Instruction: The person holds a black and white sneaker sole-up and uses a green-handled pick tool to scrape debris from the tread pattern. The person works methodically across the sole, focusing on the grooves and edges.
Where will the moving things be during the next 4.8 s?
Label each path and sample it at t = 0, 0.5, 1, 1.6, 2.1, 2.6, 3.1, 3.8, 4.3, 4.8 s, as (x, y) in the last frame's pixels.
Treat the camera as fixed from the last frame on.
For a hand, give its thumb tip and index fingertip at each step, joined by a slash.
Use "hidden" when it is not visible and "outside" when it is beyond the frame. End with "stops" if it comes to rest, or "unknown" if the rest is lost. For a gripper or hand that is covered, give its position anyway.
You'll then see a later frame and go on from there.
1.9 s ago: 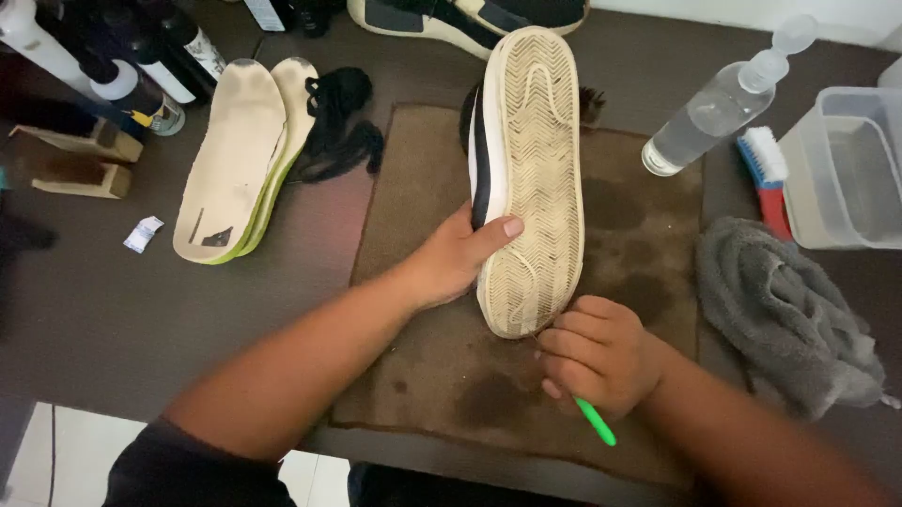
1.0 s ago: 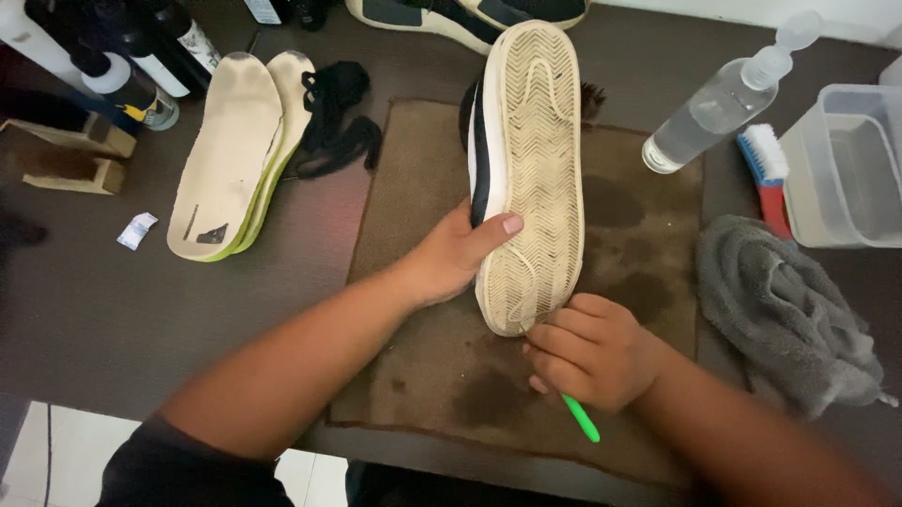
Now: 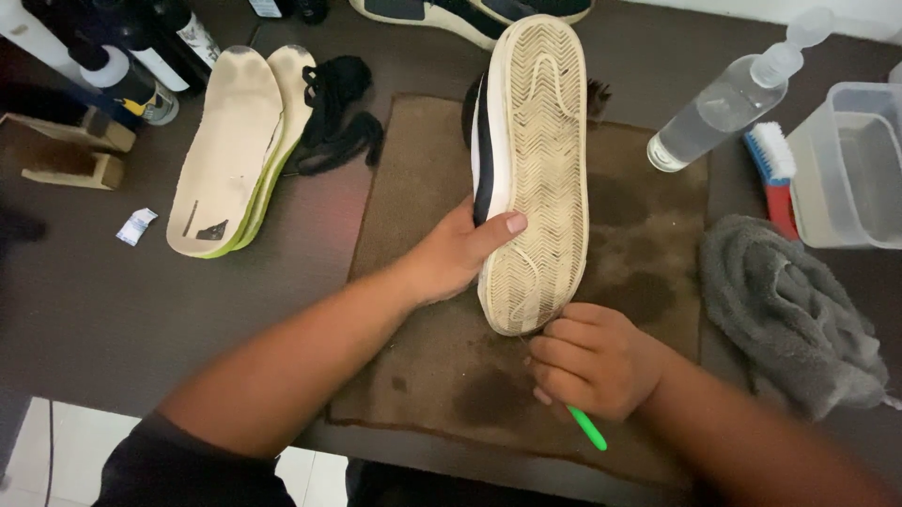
right hand: (533, 389)/(536, 370) (524, 384)/(528, 362) (524, 384)/(548, 382) (524, 380)/(536, 366) (532, 386)/(548, 380) (526, 386)/(542, 378) (530, 383)/(541, 367) (539, 380)/(562, 376) (541, 381)/(569, 378) (535, 380)/(533, 360)

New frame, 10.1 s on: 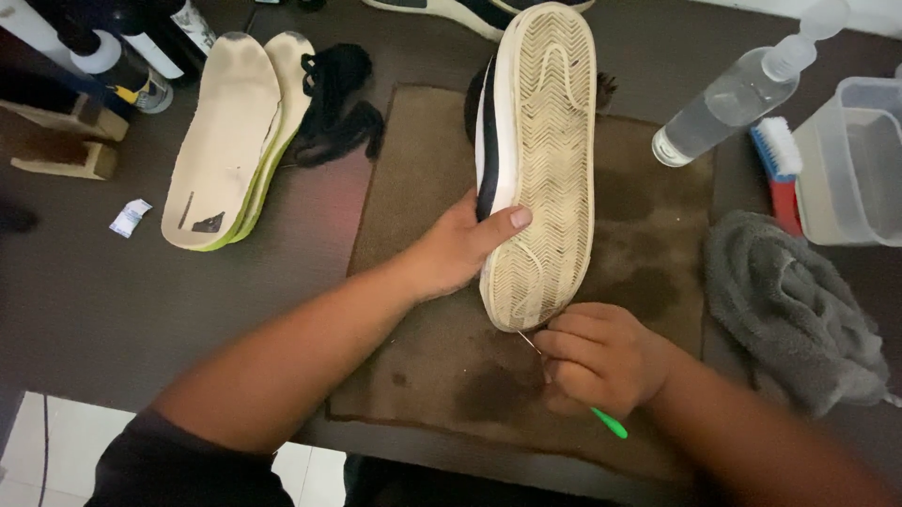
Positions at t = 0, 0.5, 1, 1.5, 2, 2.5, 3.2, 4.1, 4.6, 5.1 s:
black and white sneaker: (541, 166) (541, 167) (540, 167) (541, 167) (542, 166) (542, 168) (542, 166) (547, 177) (547, 180) (544, 184)
green-handled pick tool: (595, 411) (587, 408) (569, 388) (562, 375) (550, 374) (554, 372) (548, 374) (578, 292) (576, 303) (561, 310)
right hand: (544, 390)/(567, 372) (537, 377)/(564, 366) (526, 360)/(542, 355) (528, 344)/(541, 349) (524, 338)/(523, 340) (519, 334)/(522, 332) (515, 345)/(515, 338) (539, 274)/(537, 263) (549, 275)/(544, 268) (534, 288)/(530, 284)

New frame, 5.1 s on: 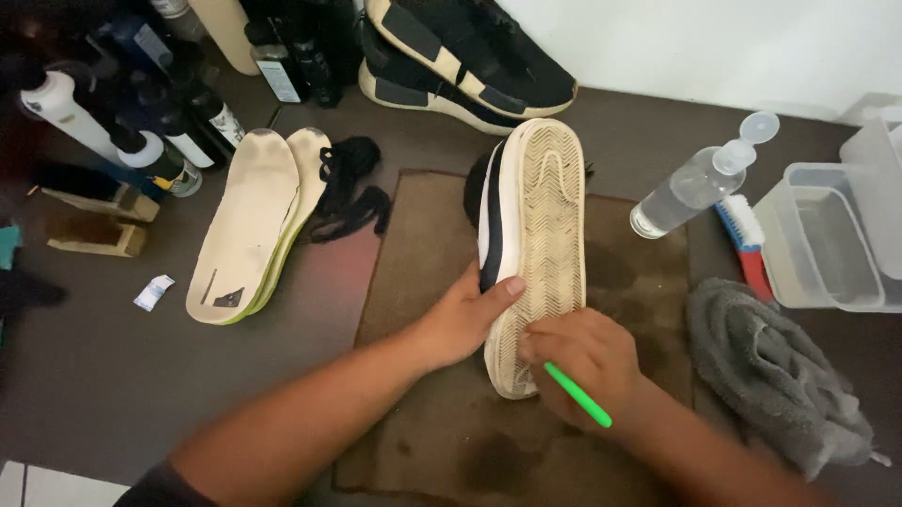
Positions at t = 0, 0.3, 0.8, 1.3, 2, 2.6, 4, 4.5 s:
green-handled pick tool: (558, 376) (553, 387) (573, 369) (577, 331) (575, 328) (575, 319) (600, 311) (600, 336)
right hand: (532, 355)/(528, 351) (526, 367)/(519, 358) (543, 345)/(540, 342) (545, 326)/(533, 325) (538, 327)/(536, 322) (537, 323)/(532, 318) (549, 314)/(538, 313) (554, 317)/(555, 317)

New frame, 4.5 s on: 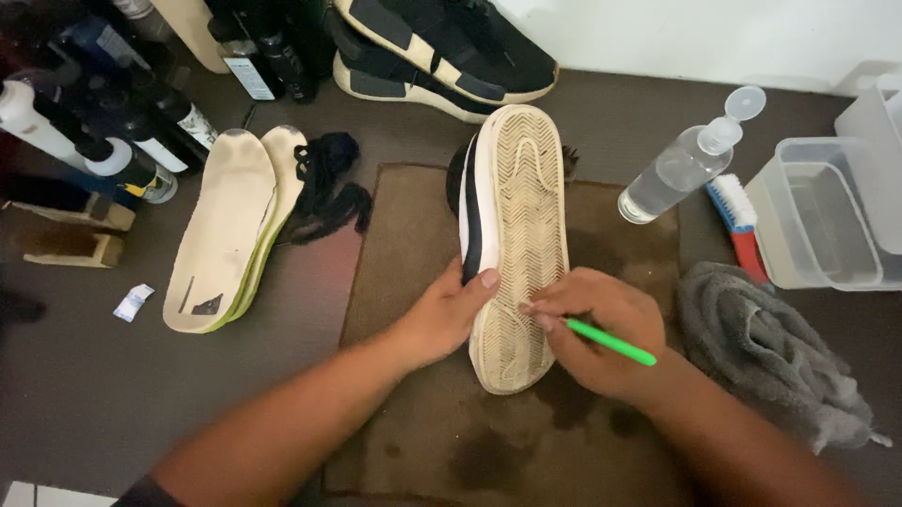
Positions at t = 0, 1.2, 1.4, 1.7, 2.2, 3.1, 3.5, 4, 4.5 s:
green-handled pick tool: (584, 330) (607, 363) (607, 365) (599, 387) (604, 375) (613, 349) (624, 322) (606, 367) (603, 364)
right hand: (537, 312)/(537, 312) (564, 340)/(554, 337) (567, 343)/(558, 339) (556, 349)/(553, 338) (570, 343)/(559, 336) (574, 330)/(560, 329) (585, 310)/(565, 320) (560, 335)/(554, 336) (563, 337)/(557, 332)

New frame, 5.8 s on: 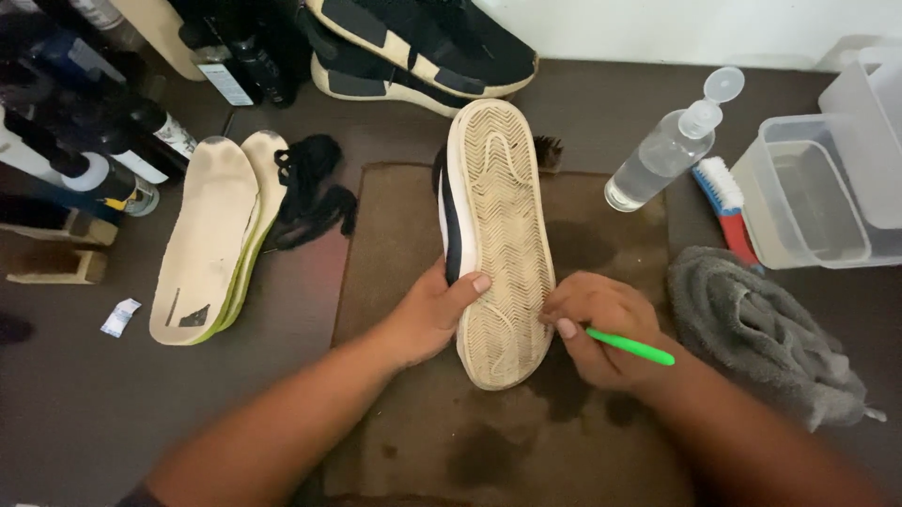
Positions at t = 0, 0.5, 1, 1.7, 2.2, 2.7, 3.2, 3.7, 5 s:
green-handled pick tool: (605, 338) (594, 344) (611, 331) (610, 320) (606, 326) (599, 336) (594, 337) (597, 333) (599, 331)
right hand: (564, 318)/(550, 321) (552, 322)/(541, 322) (570, 307)/(558, 319) (568, 298)/(553, 316) (559, 304)/(546, 315) (560, 314)/(546, 319) (551, 314)/(541, 320) (550, 312)/(539, 323) (560, 306)/(548, 315)

